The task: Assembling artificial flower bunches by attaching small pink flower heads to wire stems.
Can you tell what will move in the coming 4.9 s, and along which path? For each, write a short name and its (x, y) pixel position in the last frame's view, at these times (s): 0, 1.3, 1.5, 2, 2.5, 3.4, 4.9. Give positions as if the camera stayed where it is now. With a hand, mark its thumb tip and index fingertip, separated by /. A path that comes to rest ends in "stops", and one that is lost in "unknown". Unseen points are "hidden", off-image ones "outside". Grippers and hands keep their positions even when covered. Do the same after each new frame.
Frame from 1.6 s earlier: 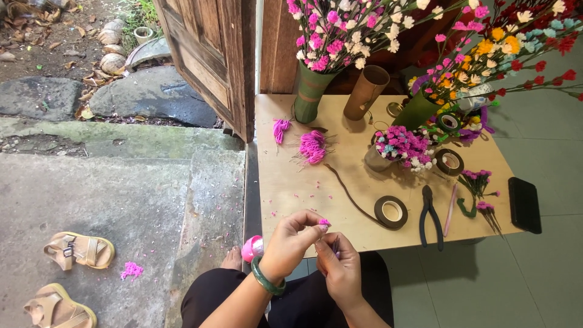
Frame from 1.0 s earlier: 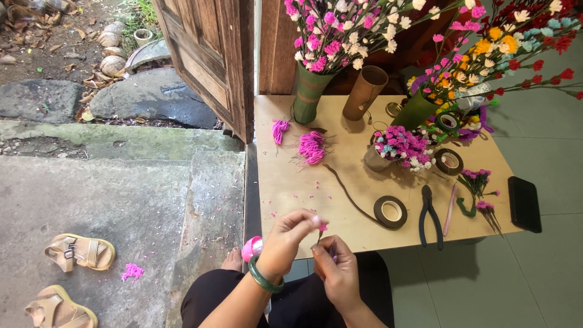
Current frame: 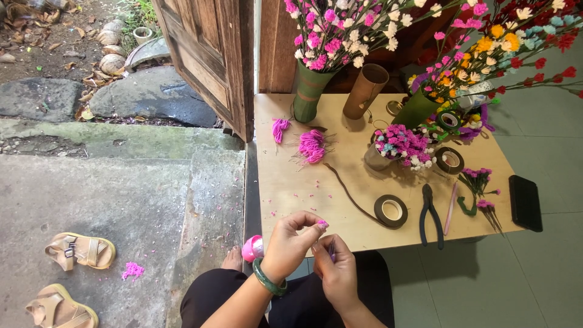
small pink flower on a wire stem: (322, 226) (322, 236) (321, 238) (326, 238) (327, 239) (328, 242) (322, 221)
small purple thread snips: (332, 255) (333, 243) (332, 243) (340, 245) (343, 246) (346, 246) (338, 243)
left hand: (321, 228)/(322, 229) (319, 238)/(322, 238) (317, 242)/(321, 240) (322, 244)/(327, 240) (322, 243)/(325, 240) (324, 248)/(328, 243) (312, 211)/(312, 188)
right hand: (315, 247)/(316, 253) (329, 246)/(330, 242) (329, 248)/(330, 244) (338, 252)/(338, 243) (334, 251)/(335, 242) (340, 254)/(339, 246) (316, 241)/(318, 244)

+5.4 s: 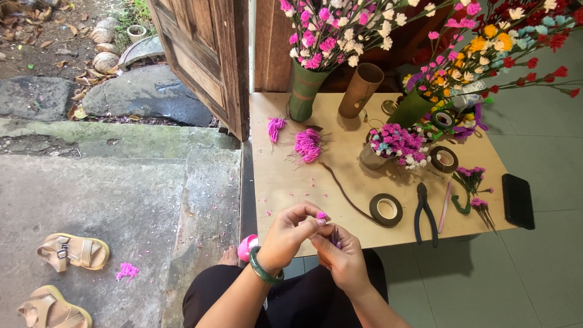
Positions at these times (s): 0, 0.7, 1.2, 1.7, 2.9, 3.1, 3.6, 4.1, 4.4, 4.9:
small pink flower on a wire stem: (321, 218) (316, 227) (318, 231) (317, 233) (319, 220) (318, 222) (321, 215) (321, 209) (328, 207) (339, 200)
small purple thread snips: (337, 241) (334, 232) (335, 238) (331, 236) (341, 237) (338, 238) (338, 236) (347, 233) (346, 231) (357, 225)
left hand: (318, 223)/(323, 220) (315, 230)/(317, 229) (314, 235)/(319, 232) (315, 237)/(318, 233) (320, 230)/(322, 216) (314, 215)/(317, 216) (319, 223)/(320, 218) (323, 215)/(324, 211) (327, 214)/(328, 209) (291, 190)/(279, 167)
right hand: (315, 239)/(315, 240) (335, 240)/(331, 228) (327, 244)/(327, 236) (328, 242)/(327, 238) (323, 230)/(324, 236) (316, 235)/(322, 244) (319, 231)/(315, 236) (326, 230)/(327, 231) (327, 226)/(328, 228) (340, 222)/(341, 219)

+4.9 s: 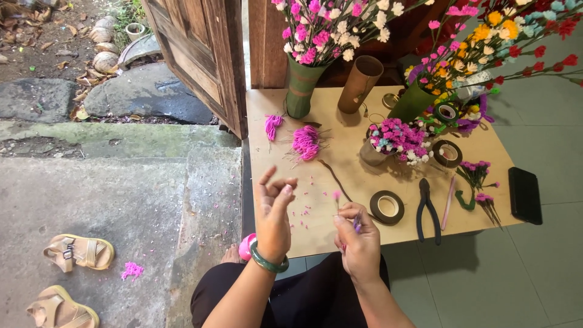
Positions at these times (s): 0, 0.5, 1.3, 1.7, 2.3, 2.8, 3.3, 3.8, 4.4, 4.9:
small pink flower on a wire stem: (337, 200) (324, 201) (348, 202) (509, 215) (504, 207) (482, 204) (491, 198) (491, 198) (491, 198) hidden
small pink flower on a wire stem: hidden hidden hidden hidden hidden hidden hidden hidden (394, 136) (337, 199)
small purple thread snips: (356, 224) (349, 226) (363, 215) (516, 232) (524, 222) (504, 217) (518, 220) (433, 164) (409, 140) (367, 187)
left hand: (287, 190)/(275, 167) (330, 216)/(328, 216) (338, 216)/(340, 211) (348, 236)/(343, 232) (308, 233)/(305, 230) (293, 239)/(289, 237) (301, 227)/(293, 189) (305, 203)/(296, 180) (320, 200)/(305, 173) (333, 219)/(332, 203)
right hand: (338, 221)/(340, 219) (333, 221)/(332, 221) (340, 210)/(350, 207) (494, 221)/(501, 227) (505, 218)/(505, 218) (490, 212)/(486, 212) (495, 212)/(512, 200) (419, 160)/(420, 155) (396, 136)/(400, 136) (346, 196)/(349, 198)

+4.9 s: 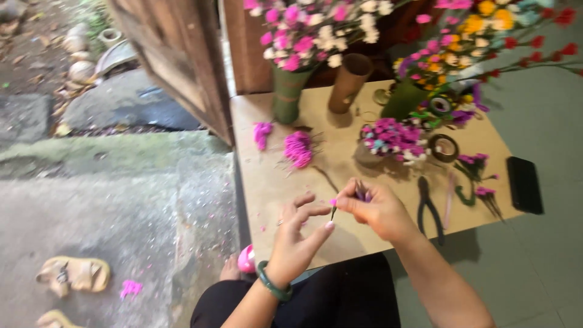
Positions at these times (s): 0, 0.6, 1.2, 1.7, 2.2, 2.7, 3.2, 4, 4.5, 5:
small pink flower on a wire stem: (333, 207) (306, 215) (319, 218) (319, 229) (303, 219) (311, 218) (314, 224) (316, 229) (317, 231) (314, 224)
small purple thread snips: (363, 193) (333, 237) (344, 242) (342, 249) (347, 264) (332, 234) (324, 232) (324, 234) (326, 234) (338, 249)
left hand: (331, 229)/(329, 212) (308, 225)/(314, 226) (309, 232)/(312, 217) (315, 234)/(320, 235) (296, 220)/(303, 213) (310, 229)/(310, 210) (311, 228)/(316, 225) (314, 233)/(319, 229) (316, 235)/(321, 231) (316, 240)/(316, 209)
right hand: (342, 204)/(345, 205) (311, 238)/(318, 244) (322, 243)/(326, 248) (320, 251)/(325, 257) (343, 244)/(338, 227) (331, 245)/(331, 232) (324, 242)/(324, 234) (323, 240)/(324, 234) (327, 241)/(326, 234) (321, 245)/(322, 251)

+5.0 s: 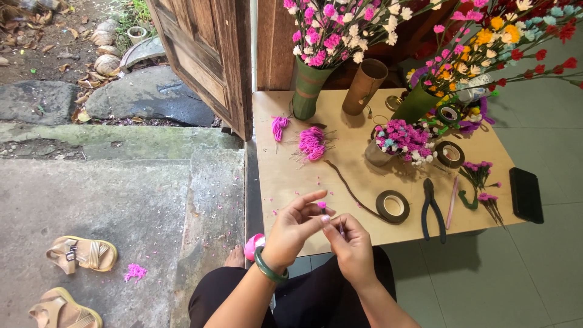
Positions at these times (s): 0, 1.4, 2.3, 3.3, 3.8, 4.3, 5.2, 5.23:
small pink flower on a wire stem: (322, 208) (323, 215) (326, 221) (323, 218) (320, 215) (325, 219) stops
small purple thread snips: (343, 232) (333, 228) (332, 230) (338, 238) (333, 230) stops
left hand: (324, 221)/(325, 194) (323, 218)/(323, 217) (323, 225)/(324, 222) (310, 208)/(317, 201) (319, 221)/(322, 217) (324, 226)/(325, 223) (324, 228)/(326, 228) (324, 228)/(325, 228)

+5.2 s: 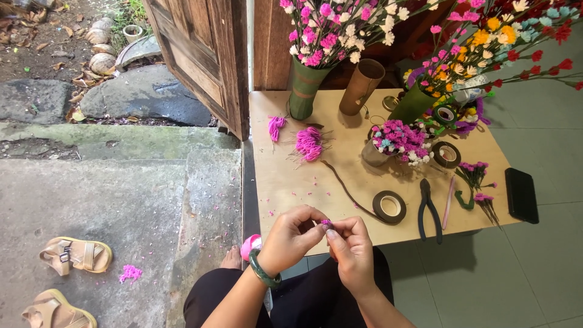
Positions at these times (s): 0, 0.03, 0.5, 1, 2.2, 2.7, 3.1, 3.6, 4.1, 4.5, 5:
small purple thread snips: (331, 231) (331, 231) (331, 231) (337, 245) (331, 232) (329, 231) (328, 232) (342, 242) (341, 242) (340, 255) (331, 233)
left hand: (323, 229)/(324, 229) (323, 229)/(324, 229) (322, 229)/(324, 228) (322, 228)/(322, 199) (324, 227)/(325, 226) (320, 228)/(321, 225) (320, 231)/(321, 228) (327, 235)/(328, 205) (321, 229)/(325, 219) (321, 226)/(322, 224) (325, 229)/(325, 227)
right hand: (331, 235)/(332, 230) (331, 235)/(332, 230) (333, 235)/(334, 230) (319, 241)/(322, 243) (333, 236)/(333, 229) (330, 236)/(332, 230) (330, 237)/(330, 233) (326, 237)/(328, 239) (325, 238)/(323, 236) (340, 239)/(337, 229) (333, 236)/(334, 232)

